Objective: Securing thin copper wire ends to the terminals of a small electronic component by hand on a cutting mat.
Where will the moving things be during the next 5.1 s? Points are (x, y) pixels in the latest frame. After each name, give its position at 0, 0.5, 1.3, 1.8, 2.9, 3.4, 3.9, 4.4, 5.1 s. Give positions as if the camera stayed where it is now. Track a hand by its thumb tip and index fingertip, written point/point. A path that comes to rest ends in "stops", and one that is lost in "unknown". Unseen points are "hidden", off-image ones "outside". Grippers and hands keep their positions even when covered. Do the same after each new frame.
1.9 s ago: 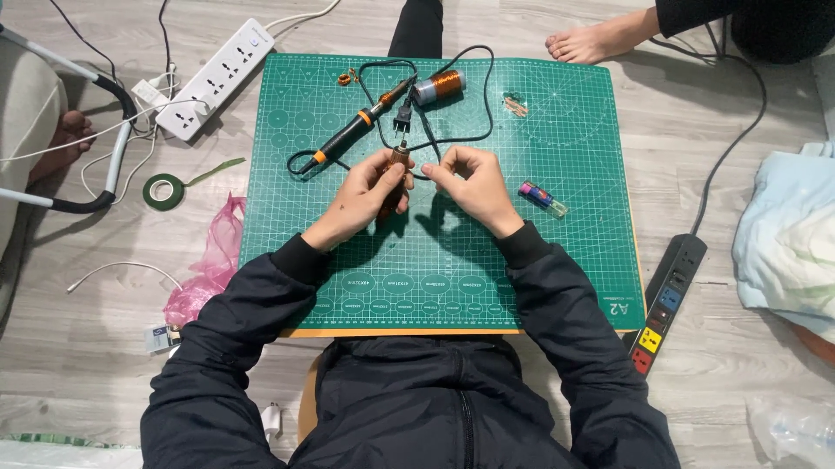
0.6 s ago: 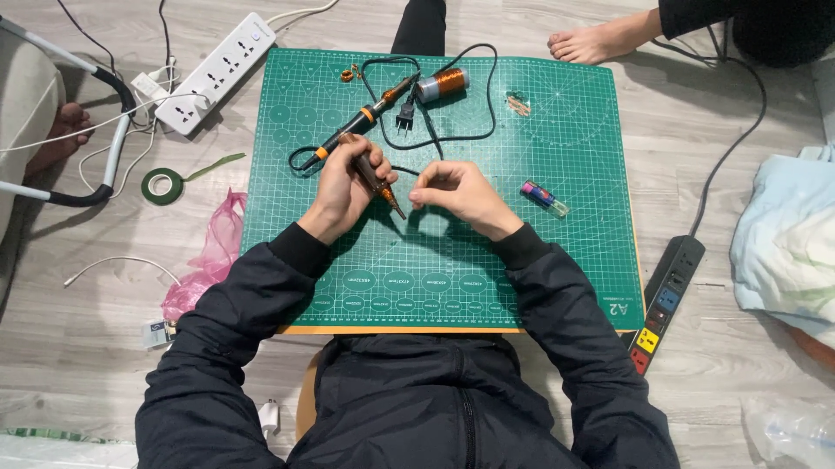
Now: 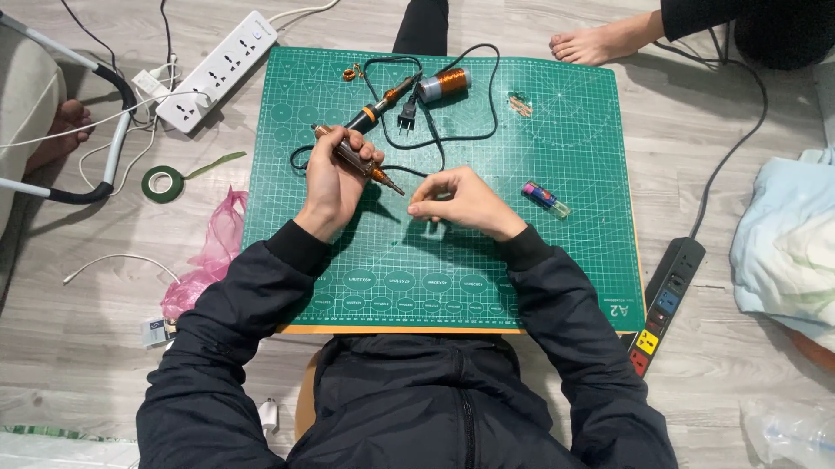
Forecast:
copper-wound motor armature: (354, 158) (354, 158) (354, 160) (338, 152) (344, 150) (347, 155) (318, 144) (328, 154) (349, 167)
left hand: (338, 126)/(338, 134) (343, 125)/(342, 132) (346, 127)/(346, 131) (322, 121)/(322, 131) (331, 119)/(333, 123) (333, 121)/(336, 123) (294, 113)/(296, 122) (314, 112)/(318, 120) (358, 136)/(362, 142)
right hand: (412, 214)/(413, 205) (446, 157)/(460, 153) (507, 116)/(514, 144) (482, 153)/(488, 179) (541, 123)/(534, 109) (588, 84)/(578, 95) (560, 91)/(536, 96) (576, 96)/(577, 107) (604, 110)/(619, 107)

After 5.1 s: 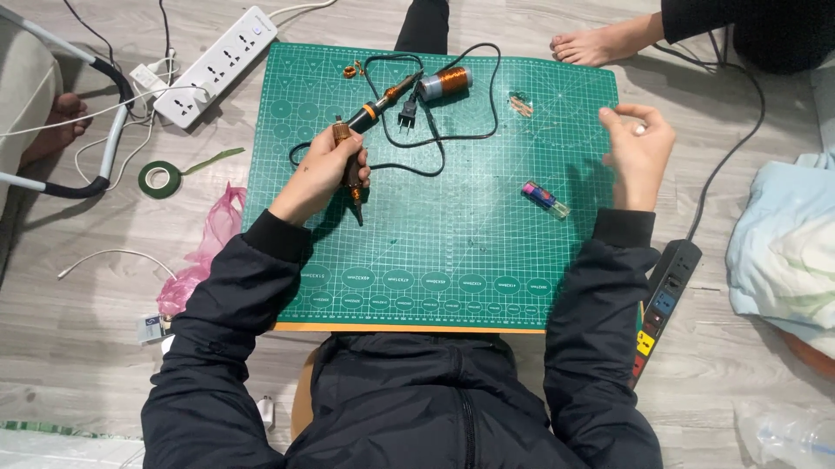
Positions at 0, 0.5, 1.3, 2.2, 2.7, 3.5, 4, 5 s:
copper-wound motor armature: (350, 167) (359, 176) (394, 183) (432, 210) (421, 196) (428, 202) (430, 210) (429, 199)
left hand: (358, 136)/(363, 141) (367, 148)/(369, 151) (417, 172)/(414, 170) (441, 225)/(453, 186) (439, 205)/(441, 179) (438, 212)/(448, 193) (443, 219)/(450, 201) (75, 344)/(33, 335)
right hand: (605, 111)/(621, 108) (582, 139)/(578, 70) (423, 180)/(414, 180) (460, 187)/(454, 183) (443, 170)/(446, 174) (463, 182)/(455, 179) (458, 180)/(461, 178) unknown

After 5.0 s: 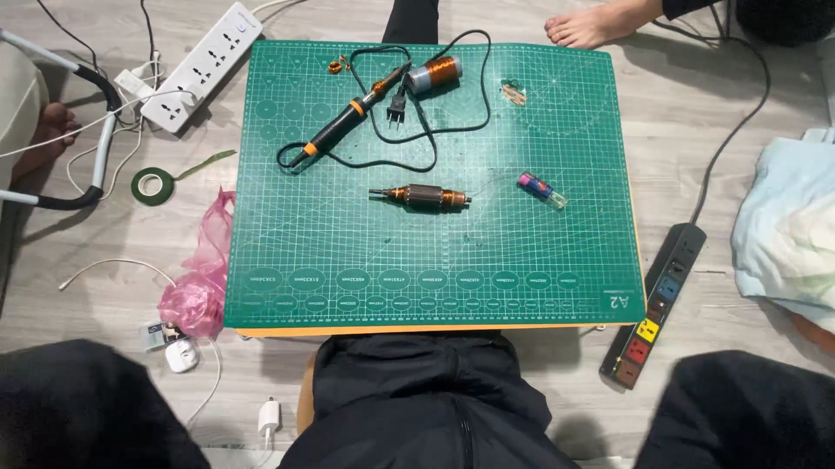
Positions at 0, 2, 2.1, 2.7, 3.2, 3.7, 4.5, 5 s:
copper-wound motor armature: (423, 197) (451, 212) (447, 208) (423, 178) (407, 167) (420, 183) (422, 190) (405, 165)
left hand: (62, 364)/(19, 356) (467, 216)/(477, 190) (460, 218)/(469, 195) (444, 179)/(443, 153) (432, 167)/(426, 139) (444, 188)/(445, 162) (444, 198)/(442, 174) (427, 162)/(416, 145)

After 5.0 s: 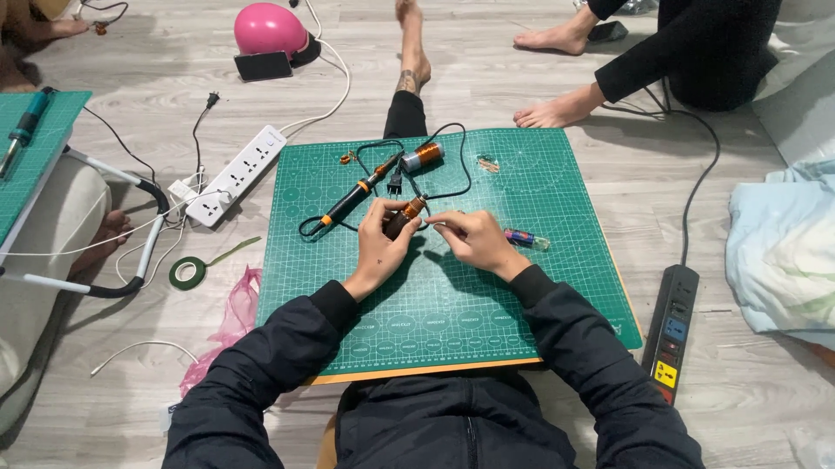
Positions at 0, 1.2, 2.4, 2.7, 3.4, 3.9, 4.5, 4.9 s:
copper-wound motor armature: (401, 220) (422, 245) (422, 241) (422, 249) (420, 247) (406, 220) (424, 244) (426, 261)
left hand: (417, 217)/(408, 205) (443, 253)/(439, 236) (437, 252)/(437, 228) (440, 263)/(434, 229) (442, 247)/(438, 231) (421, 220)/(412, 208) (431, 242)/(431, 229) (445, 268)/(437, 245)
right hand: (439, 224)/(428, 221) (442, 230)/(440, 228) (449, 230)/(444, 228) (445, 235)/(444, 233) (443, 236)/(441, 234) (450, 226)/(432, 222) (449, 233)/(441, 227) (442, 239)/(441, 240)

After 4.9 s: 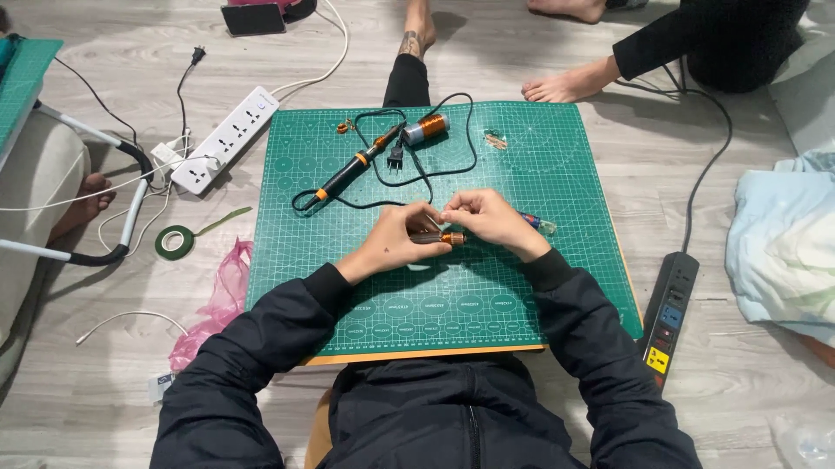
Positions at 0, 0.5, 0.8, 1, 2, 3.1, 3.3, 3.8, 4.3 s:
copper-wound motor armature: (427, 240) (427, 233) (415, 218) (411, 207) (428, 239) (421, 214) (426, 220) (430, 235) (431, 235)
left hand: (446, 248)/(439, 224) (445, 236)/(445, 225) (439, 222)/(436, 211) (431, 211)/(423, 198) (443, 247)/(442, 210) (426, 202)/(421, 199) (439, 231)/(432, 205) (441, 248)/(439, 213) (448, 245)/(446, 220)
right hand: (444, 218)/(443, 219) (457, 216)/(449, 224) (460, 222)/(442, 222) (457, 220)/(437, 218) (449, 217)/(449, 209) (451, 217)/(444, 212) (459, 213)/(454, 212) (448, 205)/(462, 204) (447, 210)/(469, 210)

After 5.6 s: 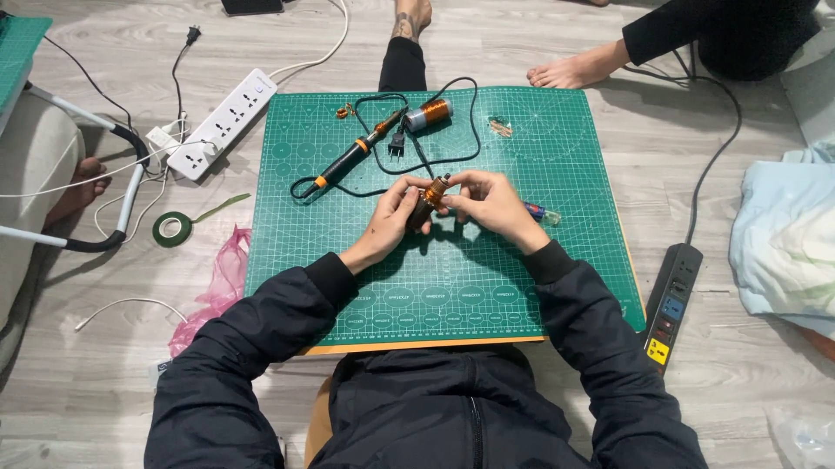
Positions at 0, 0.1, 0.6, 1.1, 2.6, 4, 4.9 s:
copper-wound motor armature: (423, 208) (424, 208) (418, 202) (408, 208) (390, 196) (404, 199) (352, 176)
left hand: (413, 186)/(432, 180) (423, 195)/(431, 182) (424, 191)/(436, 192) (417, 184)/(422, 182) (375, 165)/(379, 172) (396, 178)/(407, 183) (338, 150)/(348, 153)
right hand: (446, 203)/(445, 185) (445, 203)/(443, 186) (438, 202)/(445, 210) (449, 184)/(456, 200) (462, 216)/(453, 215) (418, 227)/(421, 236) (455, 183)/(456, 199)

